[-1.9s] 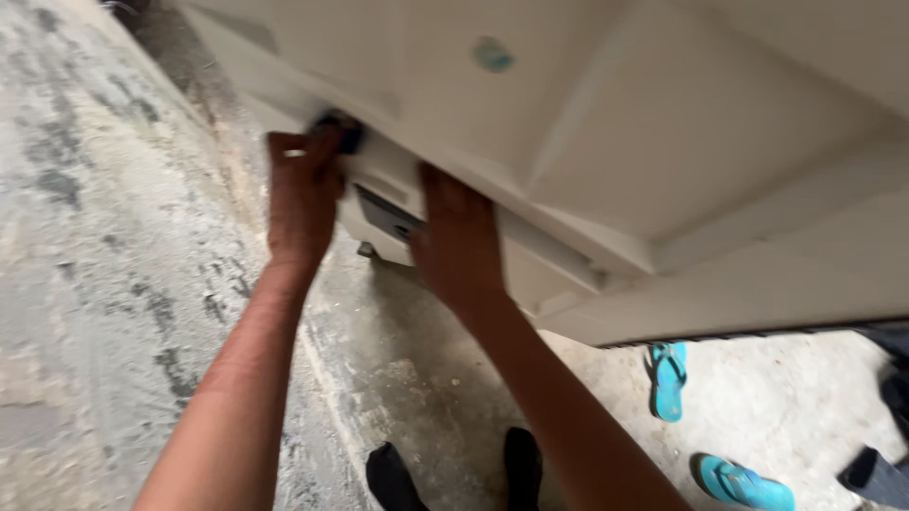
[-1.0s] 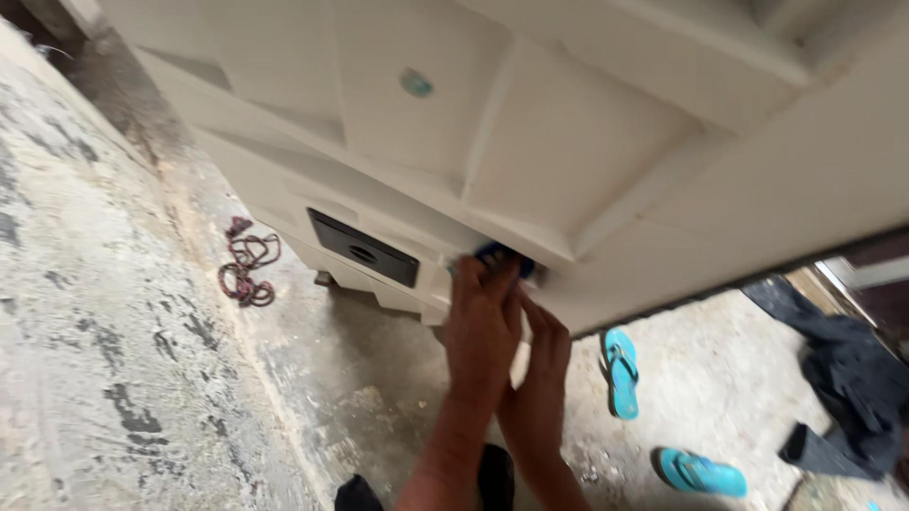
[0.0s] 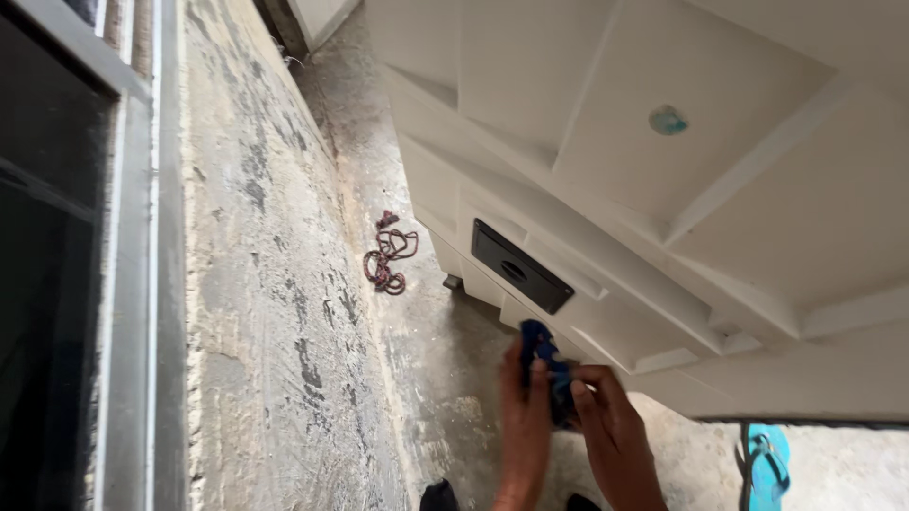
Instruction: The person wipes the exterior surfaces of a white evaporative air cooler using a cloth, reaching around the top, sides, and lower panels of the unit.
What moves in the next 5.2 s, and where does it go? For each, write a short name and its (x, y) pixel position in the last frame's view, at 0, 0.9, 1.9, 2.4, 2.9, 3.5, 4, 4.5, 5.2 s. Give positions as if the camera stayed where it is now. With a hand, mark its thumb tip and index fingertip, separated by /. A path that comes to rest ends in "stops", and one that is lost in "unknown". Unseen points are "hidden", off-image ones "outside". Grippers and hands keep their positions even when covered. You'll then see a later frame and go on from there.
blue patterned cloth: (547, 369) (510, 307) (464, 339) (502, 291) (468, 247) (479, 274) (472, 279) (540, 351) (514, 312)
black water-fill flap: (517, 268) (510, 272) (485, 304) (473, 300) (489, 309) (518, 322) (520, 318) (492, 319) (467, 297)
left hand: (528, 358)/(529, 340) (502, 273)/(510, 279) (459, 307)/(432, 313) (498, 296)/(493, 282) (471, 249)/(461, 246) (477, 254)/(473, 246) (479, 258)/(470, 247) (520, 356)/(513, 338) (452, 271)/(441, 263)
right hand: (580, 380)/(575, 374) (531, 322)/(521, 309) (527, 339)/(521, 323) (529, 337)/(521, 324) (525, 334)/(516, 323) (554, 344)/(539, 335) (554, 349)/(540, 339) (541, 379)/(568, 343) (521, 329)/(509, 307)

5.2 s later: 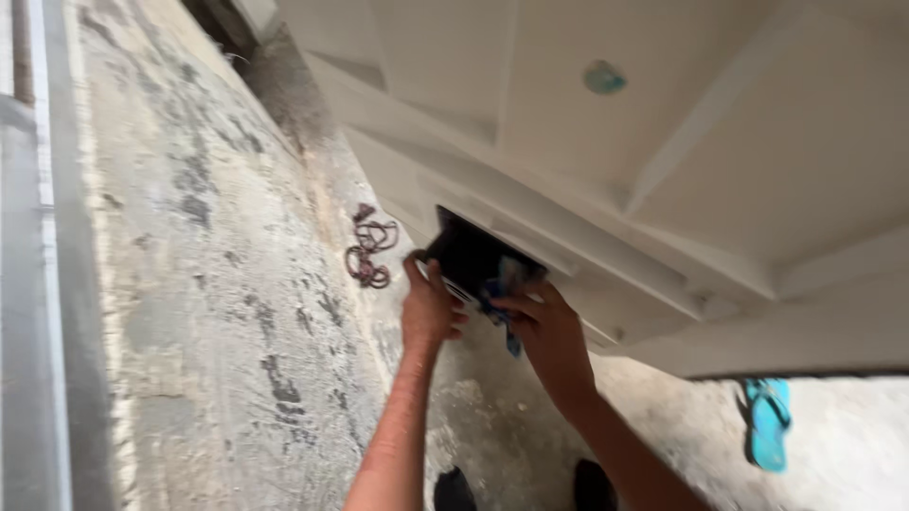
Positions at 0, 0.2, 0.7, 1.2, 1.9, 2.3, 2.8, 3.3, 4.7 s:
blue patterned cloth: (504, 298) (498, 275) hidden hidden hidden (482, 295) (424, 308) (480, 344) (451, 257)
black water-fill flap: (454, 288) (458, 291) (465, 313) (471, 311) (471, 311) (464, 317) (460, 311) (482, 273) (484, 254)
left hand: (435, 262)/(424, 255) (434, 266)/(421, 259) (445, 281)/(430, 274) (450, 280)/(440, 275) (448, 280)/(437, 275) (427, 292)/(406, 287) (410, 312)/(410, 300) (465, 328)/(469, 335) (455, 257)/(442, 253)
right hand: (515, 315)/(499, 293) (517, 301)/(499, 279) (480, 288)/(481, 284) (486, 287)/(484, 284) (501, 299)/(504, 305) (488, 286)/(484, 291) (460, 323)/(458, 286) (508, 287)/(481, 253) (535, 311)/(532, 261)

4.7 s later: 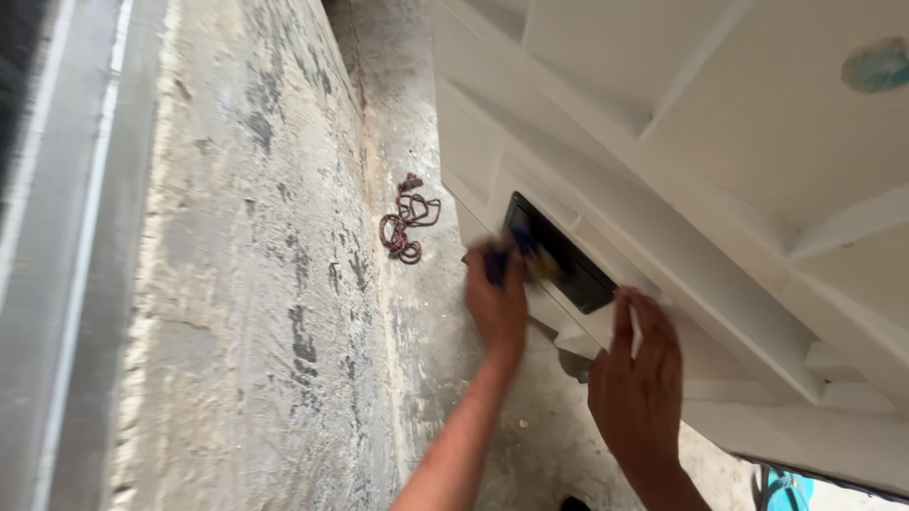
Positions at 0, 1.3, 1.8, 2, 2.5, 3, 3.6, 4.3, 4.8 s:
blue patterned cloth: (514, 258) (518, 265) (493, 302) (440, 218) (447, 194) (436, 174) (420, 102) (425, 119) (426, 183)
left hand: (519, 260)/(505, 252) (527, 256)/(515, 254) (482, 280)/(483, 280) (436, 214)/(437, 214) (452, 208)/(449, 194) (422, 170)/(427, 169) (429, 96)/(431, 94) (419, 102)/(417, 104) (403, 175)/(413, 173)
right hand: (610, 347)/(625, 289) (615, 355)/(621, 305) (502, 275)/(478, 235) (497, 281)/(482, 249) (494, 294)/(484, 268) (496, 292)/(490, 274) (497, 285)/(487, 273) (489, 222)/(470, 188) (487, 228)/(463, 182)

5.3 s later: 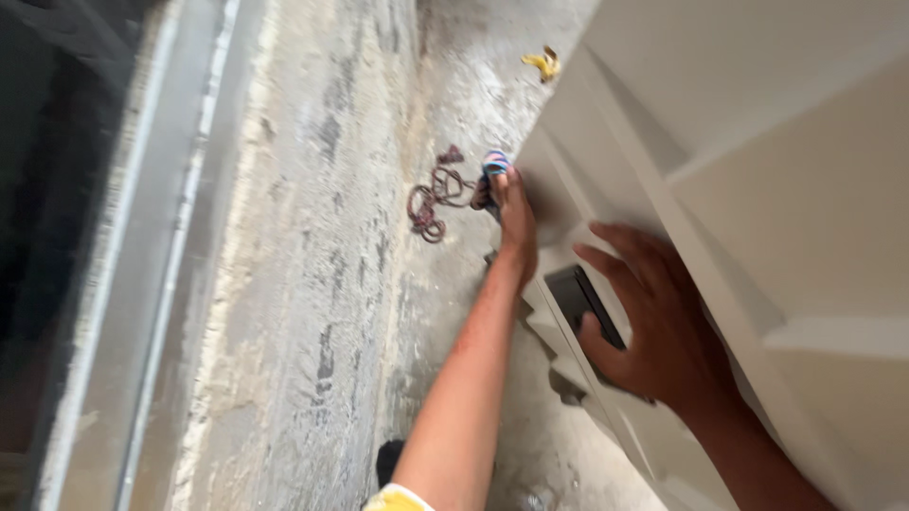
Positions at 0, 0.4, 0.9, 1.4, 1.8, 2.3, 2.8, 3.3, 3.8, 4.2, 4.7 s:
blue patterned cloth: (493, 179) (528, 228) (548, 253) (538, 254) (508, 190) (519, 220) (573, 212) (554, 257) (507, 194) (519, 313) outside
left hand: (512, 176)/(497, 165) (536, 255)/(528, 221) (537, 256)/(531, 250) (530, 250)/(526, 244) (521, 227)/(514, 194) (524, 249)/(521, 216) (574, 235)/(577, 219) (538, 298)/(557, 253) (510, 231)/(504, 194) (480, 287)/(500, 289) outside
right hand: (592, 320)/(583, 251) (601, 328)/(592, 257) (611, 328)/(598, 268) (605, 328)/(594, 285) (603, 326)/(591, 282) (607, 319)/(594, 278) (606, 325)/(595, 270) (617, 335)/(605, 275) (623, 346)/(611, 294) (638, 337)/(619, 307) (596, 408)/(593, 385)

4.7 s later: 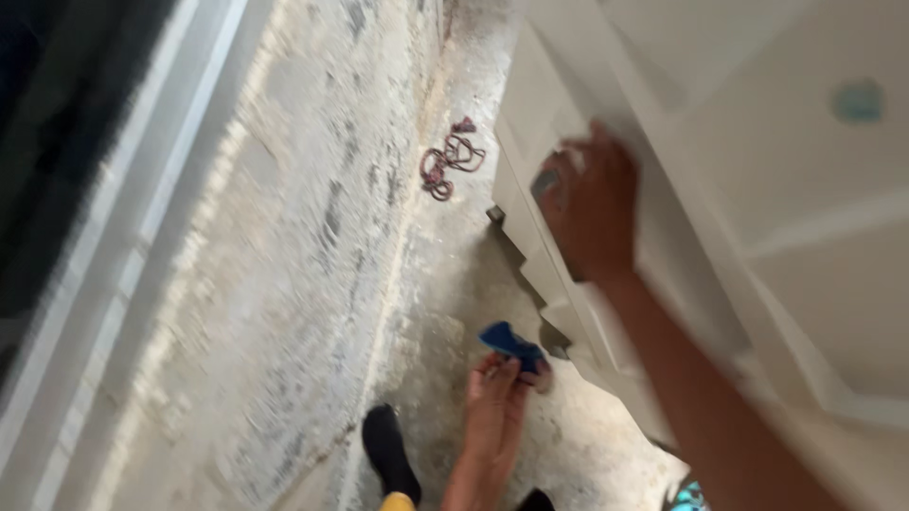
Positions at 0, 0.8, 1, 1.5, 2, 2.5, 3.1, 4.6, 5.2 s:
blue patterned cloth: (516, 351) (647, 354) (626, 357) (643, 394) (628, 389) (606, 370) (517, 358) (585, 430) (616, 419)
left hand: (508, 361)/(504, 351) (654, 377)/(653, 358) (626, 368)/(618, 348) (635, 389)/(624, 369) (626, 379)/(617, 367) (619, 375)/(606, 356) (509, 347)/(511, 349) (570, 396)/(573, 392) (613, 417)/(610, 411)
right hand: (551, 204)/(550, 181) (674, 459)/(680, 414) (675, 490)/(695, 425) (711, 491)/(751, 417) (693, 469)/(732, 414) (678, 464)/(731, 404) (543, 410)/(553, 376) (606, 444)/(621, 449) (618, 431)/(625, 436)

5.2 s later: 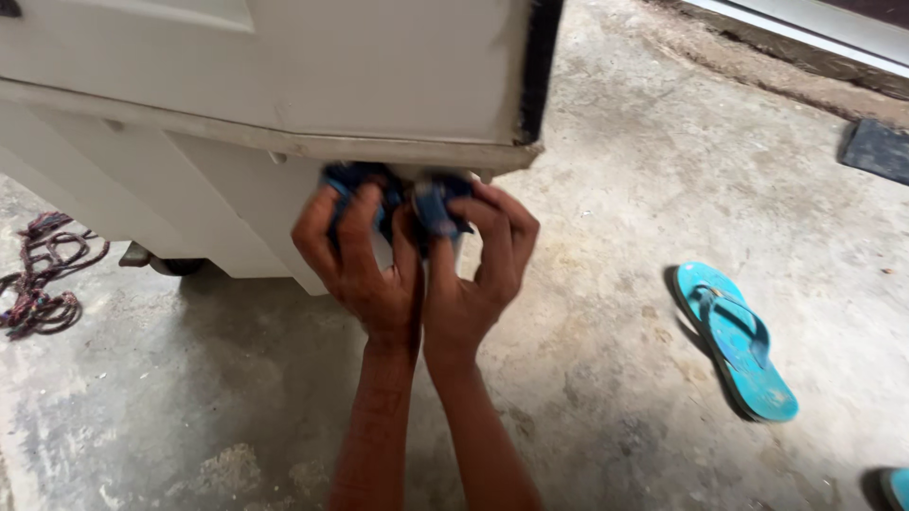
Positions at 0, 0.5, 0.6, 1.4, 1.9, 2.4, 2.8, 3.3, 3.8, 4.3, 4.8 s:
blue patterned cloth: (402, 202) (409, 193) (414, 173) (399, 218) (262, 164) (307, 284) (214, 164) (184, 182) (252, 252) (329, 190) (350, 288)
left hand: (400, 208)/(369, 195) (389, 198)/(372, 190) (392, 181)/(373, 170) (381, 222)/(367, 210) (241, 199)/(228, 172) (277, 284)/(275, 276) (175, 181)/(152, 161) (150, 170)/(115, 153) (229, 248)/(211, 243) (293, 176)/(273, 143) (317, 287)/(325, 273)
right hand: (436, 220)/(446, 208) (446, 211)/(460, 193) (447, 193)/(459, 177) (422, 223)/(435, 217) (295, 214)/(294, 186) (325, 306)/(320, 282) (254, 220)/(267, 182) (237, 261)/(236, 208) (272, 289)/(286, 258) (354, 243)/(354, 222) (350, 318)/(360, 298)

